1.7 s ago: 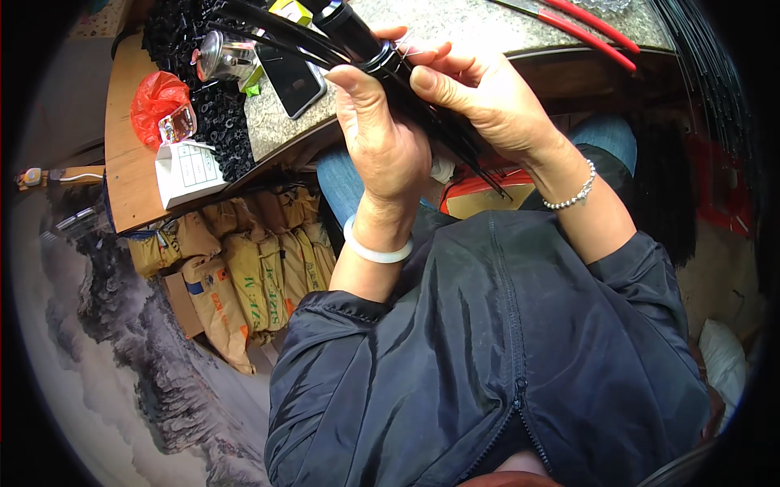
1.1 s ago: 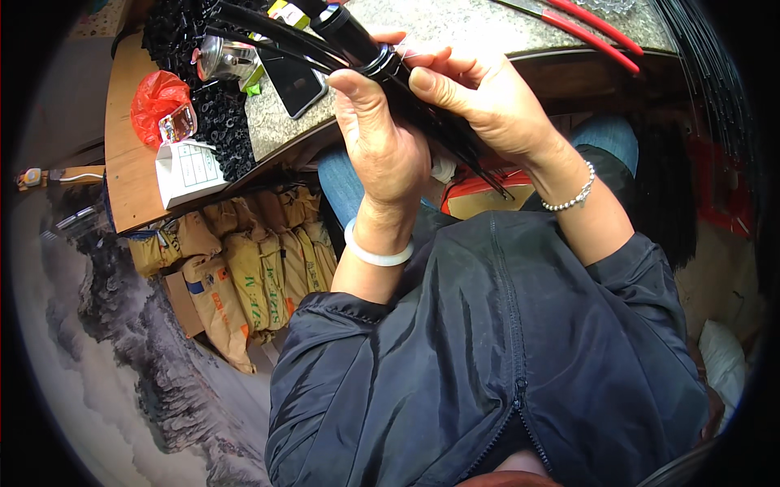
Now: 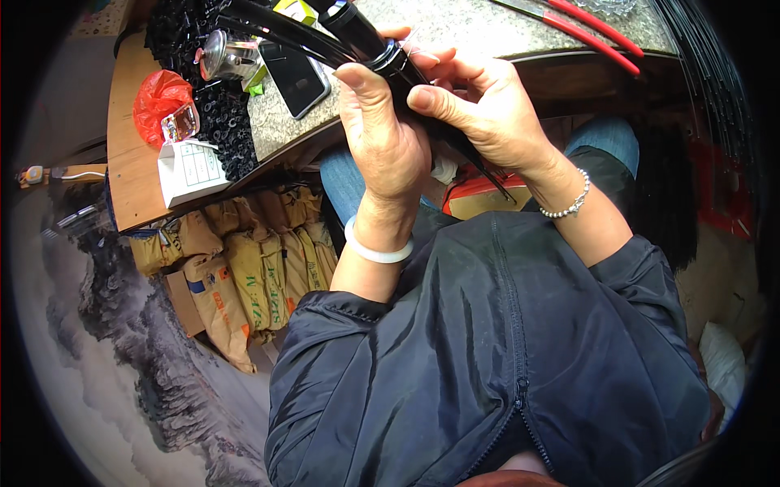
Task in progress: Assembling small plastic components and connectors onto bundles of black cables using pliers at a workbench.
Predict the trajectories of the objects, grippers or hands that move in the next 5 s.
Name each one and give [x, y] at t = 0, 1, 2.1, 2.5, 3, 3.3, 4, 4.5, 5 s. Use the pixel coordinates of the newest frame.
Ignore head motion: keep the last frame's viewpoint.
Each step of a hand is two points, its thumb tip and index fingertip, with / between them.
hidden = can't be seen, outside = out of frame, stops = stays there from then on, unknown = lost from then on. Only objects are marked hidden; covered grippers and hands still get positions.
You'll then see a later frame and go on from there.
left hand: [334, 75]/[393, 29] [346, 73]/[398, 26] [338, 77]/[385, 27] [349, 78]/[393, 31] [348, 77]/[395, 28] [351, 86]/[396, 30] [343, 85]/[389, 31] [343, 87]/[390, 34] [334, 83]/[381, 30]
right hand: [412, 103]/[403, 72] [420, 86]/[404, 62] [413, 91]/[400, 66] [411, 97]/[402, 69] [413, 94]/[402, 68] [416, 100]/[409, 70] [419, 98]/[406, 71] stops

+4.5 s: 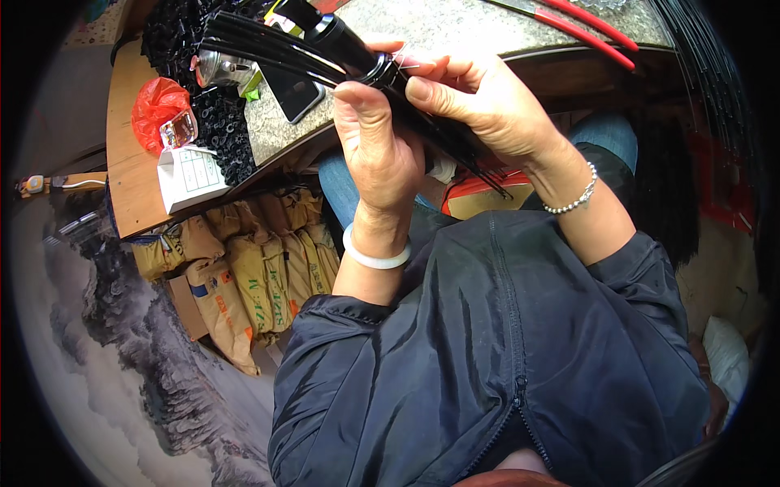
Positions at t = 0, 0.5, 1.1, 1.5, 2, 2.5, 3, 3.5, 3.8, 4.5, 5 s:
black rod bundle with plastic hub: [383, 71] [382, 68] [339, 68] [339, 99] [347, 123] [293, 120] [301, 111] [299, 103] [306, 105] [347, 120] [356, 118]
red-handled pliers: [563, 18] [563, 18] [563, 18] [563, 18] [563, 18] [563, 18] [538, 10] [495, 105] [490, 112] [503, 196] [506, 160]
left hand: [331, 94]/[378, 39] [323, 90]/[369, 34] [276, 95]/[339, 23] [414, 95]/[403, 65] [401, 94]/[402, 61] [346, 85]/[353, 55] [351, 82]/[368, 93] [354, 78]/[367, 97] [352, 82]/[355, 44] [408, 98]/[397, 57] [417, 96]/[411, 63]
right hand: [412, 92]/[390, 73] [408, 95]/[389, 74] [398, 158]/[404, 117] [402, 179]/[405, 144] [381, 180]/[394, 55] [536, 38]/[552, 21] [574, 38]/[581, 32] [574, 148]/[554, 96] [567, 157]/[565, 115] [563, 308]/[520, 273] [547, 197]/[510, 121]

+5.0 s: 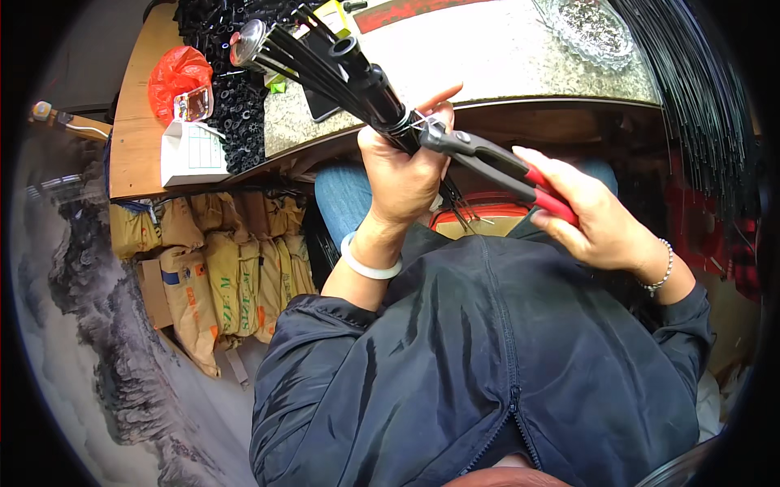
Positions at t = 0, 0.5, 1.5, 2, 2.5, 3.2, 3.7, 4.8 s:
black rod bundle with plastic hub: [399, 123] [399, 109] [370, 103] [381, 110] [383, 110] [379, 114] hidden [380, 118]
red-handled pliers: [518, 178] [549, 99] [519, 52] stops
flathead screwdriver with red and black handle: hidden hidden hidden [595, 5] [490, 184] [500, 202] [480, 212] [470, 208]
left hand: [455, 115]/[453, 88] [452, 107]/[448, 89] [409, 100]/[402, 89] [424, 110]/[420, 99] stops
right hand: [544, 215]/[524, 148] [569, 135]/[555, 95] outside [652, 7]/[628, 5] [522, 284]/[542, 235] [511, 260]/[524, 261] [502, 265]/[515, 272] [496, 306]/[500, 266]

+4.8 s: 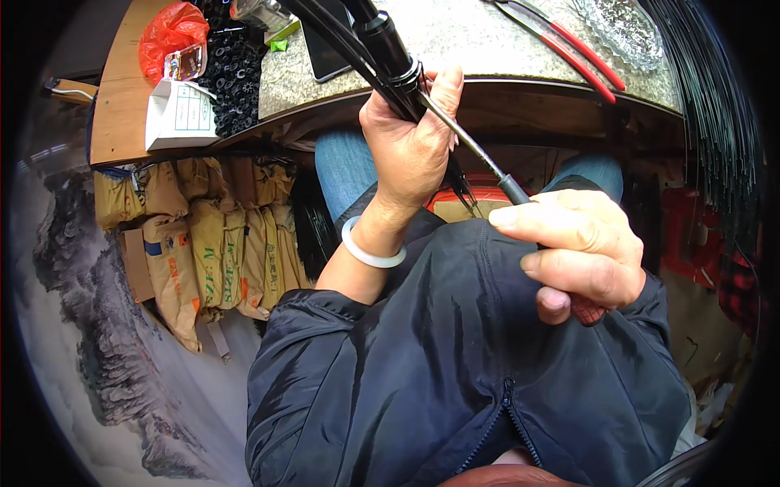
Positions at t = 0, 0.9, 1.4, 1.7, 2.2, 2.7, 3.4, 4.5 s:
black rod bundle with plastic hub: [402, 77] [415, 85] [413, 91] [415, 92] [414, 95] [414, 89] [359, 85] [404, 89]
red-handled pliers: [551, 35] [551, 35] [551, 35] [551, 35] [551, 35] [551, 35] [551, 35] [552, 176]
flathead screwdriver with red and black handle: [512, 189] [555, 181] [560, 168] [567, 171] [553, 199] [559, 178] hidden hidden
left hand: [450, 72]/[450, 71] [471, 80]/[470, 75] [463, 94]/[467, 70] [464, 90]/[472, 73] [466, 83]/[471, 69] [457, 73]/[468, 65] [429, 66]/[441, 30] [467, 84]/[471, 39]
right hand: [535, 305]/[538, 259] [635, 284]/[597, 235] [652, 249]/[610, 216] [670, 233]/[625, 205] [632, 295]/[594, 249] [652, 251]/[605, 222] outside [584, 238]/[586, 226]

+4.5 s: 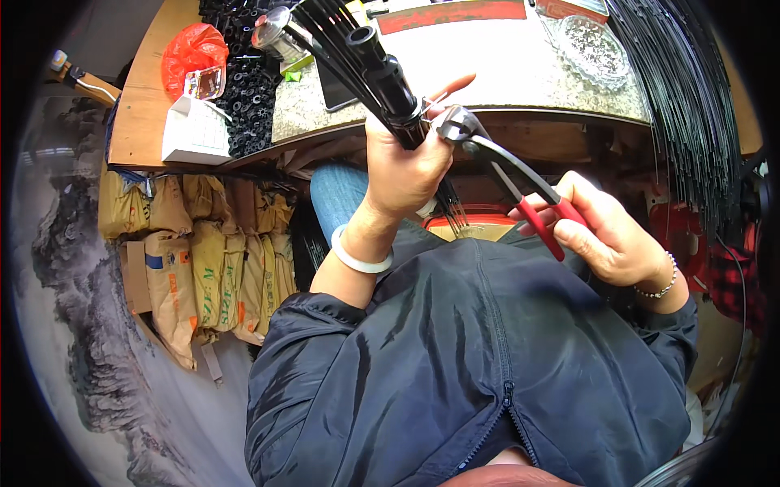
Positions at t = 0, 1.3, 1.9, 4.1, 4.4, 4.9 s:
black rod bundle with plastic hub: [405, 118] [427, 128] [424, 138] [388, 72] [360, 74] [407, 106]
red-handled pliers: [524, 183] [550, 170] [527, 201] [486, 72] [429, 78] [510, 58]
left hand: [453, 113]/[457, 77] [478, 142]/[475, 129] [486, 150]/[479, 101] [463, 101]/[453, 68] [430, 102]/[451, 67] [463, 84]/[476, 61]
right hand: [554, 230]/[556, 221] [569, 197]/[581, 150] [569, 239]/[533, 212] [482, 122]/[491, 115] [455, 136]/[459, 109] [470, 142]/[480, 79]

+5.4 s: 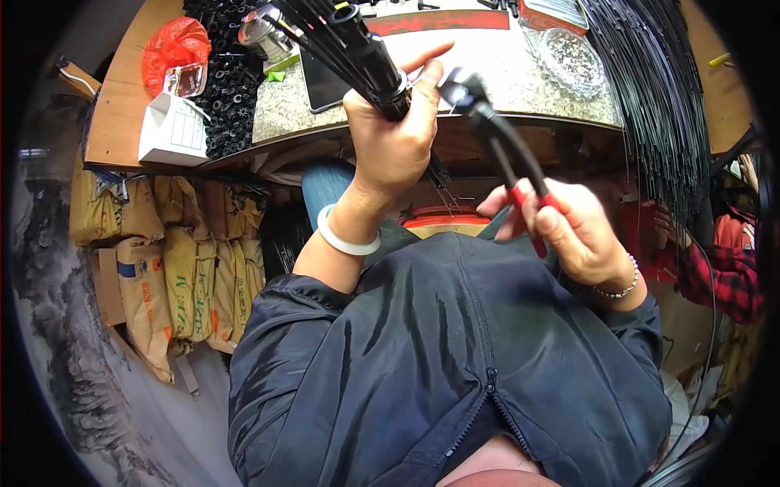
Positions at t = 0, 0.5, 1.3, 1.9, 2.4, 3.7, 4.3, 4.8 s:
black rod bundle with plastic hub: [388, 93] [401, 104] [421, 106] [367, 77] [376, 81] [397, 103] stops
red-handled pliers: [512, 164] [507, 179] [488, 43] [509, 104] [506, 107] [496, 158] [498, 145] [489, 151]
left hand: [440, 73]/[450, 51] [454, 84]/[463, 58] [468, 96]/[479, 90] [413, 58]/[421, 40] [416, 67]/[425, 46] [447, 89]/[456, 69] [445, 101]/[450, 74] [450, 89]/[456, 71]
right hand: [537, 203]/[514, 222] [534, 217]/[527, 242] [448, 134]/[466, 87] [537, 142]/[544, 107] [539, 139]/[552, 122] [537, 231]/[517, 198] [531, 195]/[518, 150] [525, 195]/[496, 137]

